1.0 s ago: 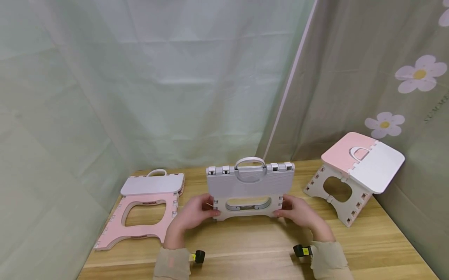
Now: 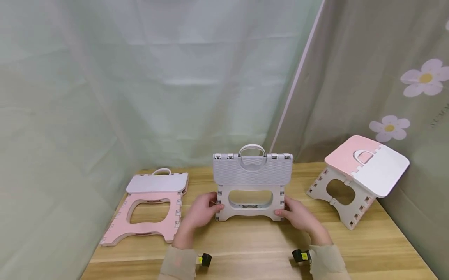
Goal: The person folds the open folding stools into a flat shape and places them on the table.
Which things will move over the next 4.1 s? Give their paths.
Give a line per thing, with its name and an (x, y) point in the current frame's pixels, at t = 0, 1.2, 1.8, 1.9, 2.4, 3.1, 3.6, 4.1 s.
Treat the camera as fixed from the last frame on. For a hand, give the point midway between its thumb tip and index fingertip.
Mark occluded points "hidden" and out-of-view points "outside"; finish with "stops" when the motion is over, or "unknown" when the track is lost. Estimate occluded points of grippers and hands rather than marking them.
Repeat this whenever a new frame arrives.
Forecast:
gray and white folding stool: (252, 187) (227, 202) (220, 200) stops
left hand: (216, 204) (196, 222) (189, 227) (189, 229) (187, 228) (188, 207) (196, 202) (204, 202)
right hand: (267, 206) (242, 220) (236, 217) (236, 218) (239, 217) (253, 213) (316, 215) (383, 203)

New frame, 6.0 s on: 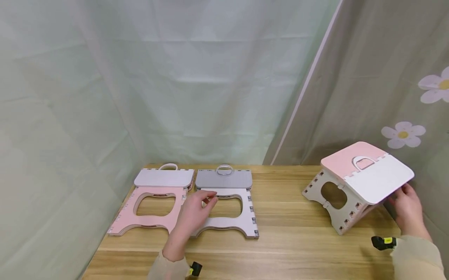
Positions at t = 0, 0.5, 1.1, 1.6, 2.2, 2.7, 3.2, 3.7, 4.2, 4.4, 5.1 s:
pink and white folding stool: (358, 184) (349, 184) (339, 185) (327, 185) (314, 183) (308, 184) stops
left hand: (209, 197) (211, 198) (218, 198) (242, 200) (258, 198) (264, 206) (266, 210) (269, 215) stops
right hand: (394, 178) (383, 184) (371, 198) (354, 202) (325, 211) (319, 213) stops

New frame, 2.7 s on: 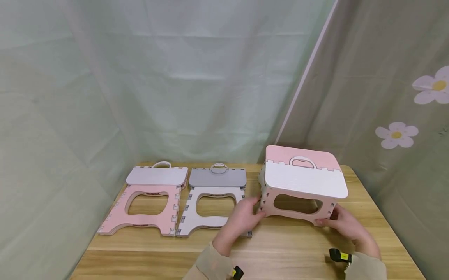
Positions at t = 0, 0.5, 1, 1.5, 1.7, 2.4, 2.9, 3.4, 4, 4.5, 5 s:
left hand: (257, 205) (259, 210) (262, 215) stops

